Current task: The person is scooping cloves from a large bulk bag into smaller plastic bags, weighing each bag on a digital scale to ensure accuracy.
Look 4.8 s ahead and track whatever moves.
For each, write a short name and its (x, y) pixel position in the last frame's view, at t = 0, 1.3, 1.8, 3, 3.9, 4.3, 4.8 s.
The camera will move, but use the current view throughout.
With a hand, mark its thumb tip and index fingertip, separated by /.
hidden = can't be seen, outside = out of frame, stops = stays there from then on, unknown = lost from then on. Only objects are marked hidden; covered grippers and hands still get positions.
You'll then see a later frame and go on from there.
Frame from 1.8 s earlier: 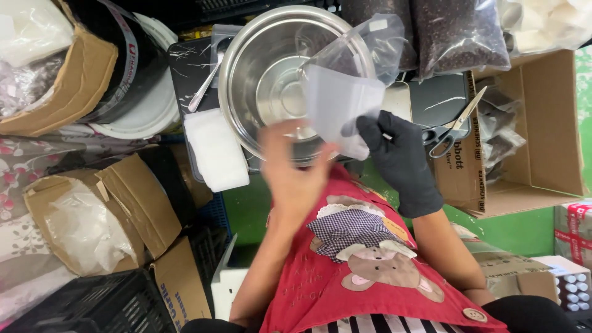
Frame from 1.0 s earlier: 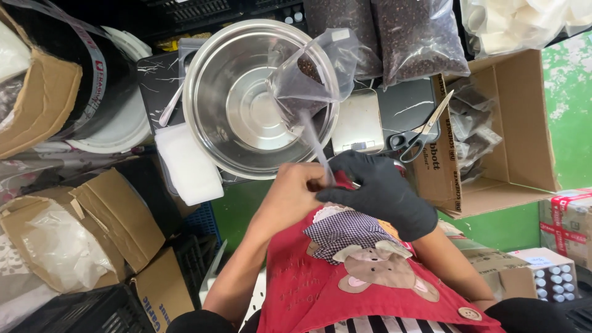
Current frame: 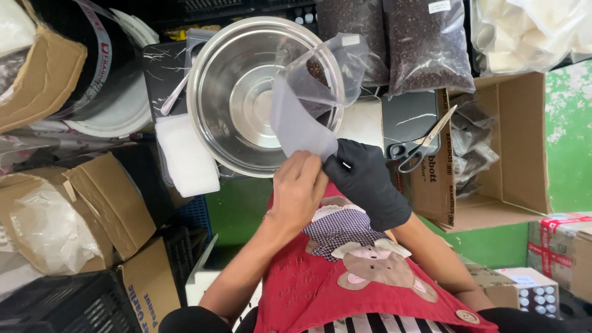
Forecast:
small frosted plastic pouch: (298, 125) (287, 153) (303, 171) (283, 138) (360, 157) (374, 174) (329, 185)
left hand: (316, 163)/(318, 174) (249, 181)/(177, 159) (231, 168)/(219, 168) (225, 114)/(214, 127) (296, 159)/(296, 151) (273, 165)/(293, 134) (344, 193)/(352, 164)
right hand: (331, 153)/(336, 166) (346, 131)/(355, 137) (365, 155)/(378, 153) (319, 166)/(325, 160) (402, 155)/(408, 160) (405, 179)/(404, 175) (380, 178)/(355, 165)

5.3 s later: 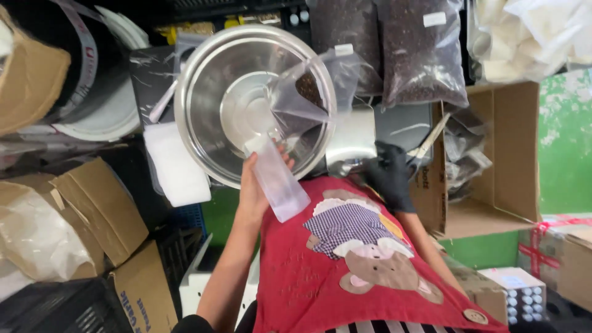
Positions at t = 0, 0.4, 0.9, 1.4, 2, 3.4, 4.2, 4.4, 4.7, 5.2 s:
small frosted plastic pouch: (278, 178) (278, 173) (271, 164) (275, 160) (279, 157) (256, 134) (323, 159) (279, 144) (276, 121) (261, 118)
long metal spoon: (350, 166) (356, 163) (359, 119) (320, 87) (331, 90) (337, 84) (368, 82) (373, 78) (382, 84) (348, 99)
left hand: (257, 150)/(274, 142) (254, 145)/(274, 136) (246, 144)/(262, 139) (246, 137)/(269, 134) (250, 130)/(269, 135) (231, 101)/(241, 95) (335, 190)/(335, 129) (310, 176)/(272, 100) (300, 141)/(262, 88) (294, 139)/(248, 87)
right hand: (364, 160)/(376, 144) (362, 167)/(360, 156) (367, 120)/(348, 128) (310, 92)/(307, 73) (313, 92)/(312, 99) (331, 74)/(328, 84) (387, 55)/(384, 66) (402, 51)/(393, 64) (423, 47)/(421, 56) (335, 109)/(340, 94)

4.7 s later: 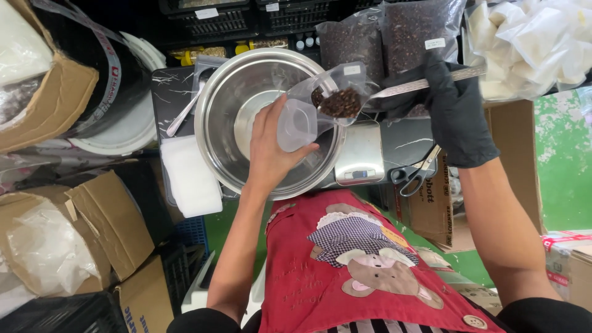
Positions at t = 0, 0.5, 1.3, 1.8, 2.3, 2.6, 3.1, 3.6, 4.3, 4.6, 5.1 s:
small frosted plastic pouch: (297, 125) (284, 123) (290, 144) (289, 147) (286, 141) (286, 129) (304, 122) (262, 126) (253, 125) stops
open clear bag of cloves: (324, 96) (324, 96) (324, 96) (324, 96) (324, 96) (324, 96) (324, 96) (324, 96) (324, 96) (343, 107) (334, 100)
long metal spoon: (396, 91) (373, 101) (343, 112) (350, 103) (345, 105) (374, 99) (394, 100) (328, 136) (293, 155) (276, 148) (276, 148)
black-handled scissors: (421, 168) (421, 168) (421, 168) (421, 168) (421, 168) (421, 168) (421, 168) (421, 168) (421, 168) (433, 165) (447, 155)
left hand: (317, 145)/(284, 96) (312, 143)/(270, 96) (285, 138)/(269, 119) (283, 142)/(265, 125) (292, 142)/(263, 122) (313, 144)/(269, 105) (325, 139)/(293, 96) (281, 140)/(242, 105) (293, 144)/(266, 129) (365, 150)/(346, 141) (333, 100)/(327, 118)
right hand: (433, 58)/(430, 67) (356, 110)/(361, 97) (327, 114)/(325, 108) (334, 99)/(336, 100) (354, 95)/(349, 96) (388, 85)/(383, 92) (417, 78)/(399, 88) (324, 145)/(317, 131) (312, 176)/(307, 164) (406, 172)/(422, 174) (424, 169)/(442, 159)

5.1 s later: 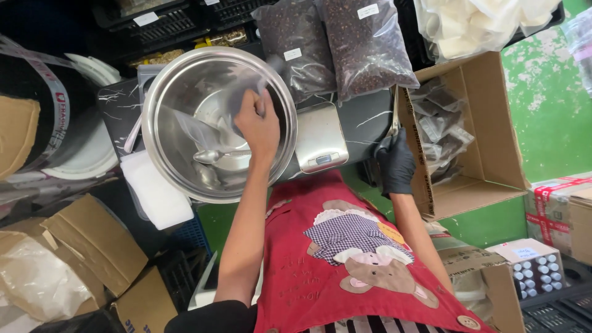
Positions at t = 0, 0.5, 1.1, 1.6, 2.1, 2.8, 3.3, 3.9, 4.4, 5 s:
open clear bag of cloves: (248, 95) (253, 91) (262, 99) (265, 103) (260, 114) stops
black-handled scissors: (394, 128) (369, 175) (288, 158) (257, 104) (261, 104) (331, 115) (394, 150) (384, 136) stops
clear plastic bag top piece: hidden hidden hidden hidden (274, 88) (102, 80) (177, 121) (304, 149) (195, 197) outside
left hand: (262, 92)/(259, 112) (273, 101)/(267, 116) (295, 113)/(297, 116) (308, 120)/(303, 124) (301, 132)/(294, 139) (130, 121)/(92, 119) (179, 150)/(154, 145) (286, 187)/(289, 168) (209, 179)/(197, 166) (24, 277)/outside
right hand: (384, 144)/(401, 130) (374, 212)/(383, 170) (292, 172)/(304, 118) (287, 165)/(298, 111) (279, 145)/(288, 105) (347, 154)/(346, 122) (382, 171)/(397, 155) (371, 120)/(367, 105) (231, 200)/(219, 180) (192, 207)/(186, 197)

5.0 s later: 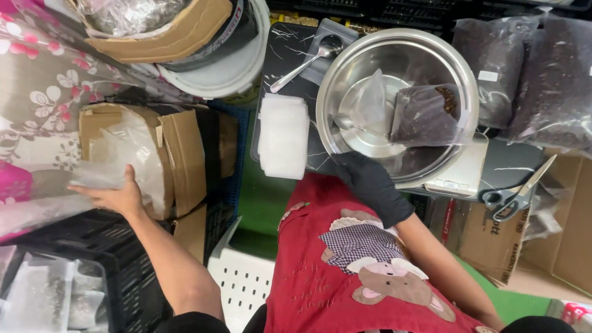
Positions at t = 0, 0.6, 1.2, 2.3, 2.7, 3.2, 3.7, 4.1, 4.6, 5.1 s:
small frosted plastic pouch: (372, 102) (372, 102) (372, 102) (372, 102) (372, 102) (372, 102) (391, 90) (434, 94) (459, 84) (504, 46)
open clear bag of cloves: (426, 114) (426, 114) (426, 114) (439, 111) (458, 104) (461, 97) stops
long metal spoon: (370, 130) (362, 129) (523, 149) (501, 121) (481, 124) (476, 120) (492, 122) (540, 116) (507, 113) (481, 118)
left hand: (128, 161)/(67, 188) (348, 125)/(315, 85) (454, 122)/(416, 102) (431, 119)/(411, 98) (456, 112)/(418, 101) (401, 127)/(362, 58) (400, 112)/(389, 61) (421, 123)/(420, 70) (427, 117)/(410, 65) (407, 128)/(375, 127)
right hand: (339, 169)/(335, 157) (366, 139)/(369, 131) (510, 216)/(502, 170) (507, 114)/(487, 110) (504, 121)/(487, 119) (501, 126)/(485, 117) (524, 134)/(507, 124) outside/(563, 122) (506, 148)/(497, 131) (483, 139)/(481, 125)

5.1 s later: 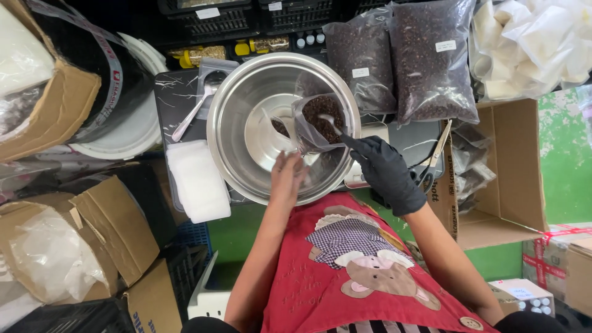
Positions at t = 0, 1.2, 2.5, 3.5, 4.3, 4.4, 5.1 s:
small frosted plastic pouch: (280, 128) (280, 128) (280, 128) (280, 128) (279, 113) (289, 116) (294, 129)
long metal spoon: (342, 136) (351, 122) (364, 127) (355, 128) (384, 122) (380, 122) (351, 139)
left hand: (299, 152)/(282, 152) (345, 150)/(291, 117) (337, 136)/(290, 112) (332, 161)/(304, 124) (295, 130)/(262, 92) (300, 137)/(272, 94) (309, 144)/(280, 100)
right hand: (354, 152)/(347, 141) (360, 135)/(358, 125) (376, 115)/(371, 131) (381, 130)/(364, 125) (422, 117)/(399, 124) (420, 110)/(398, 125) (365, 158)/(368, 148)

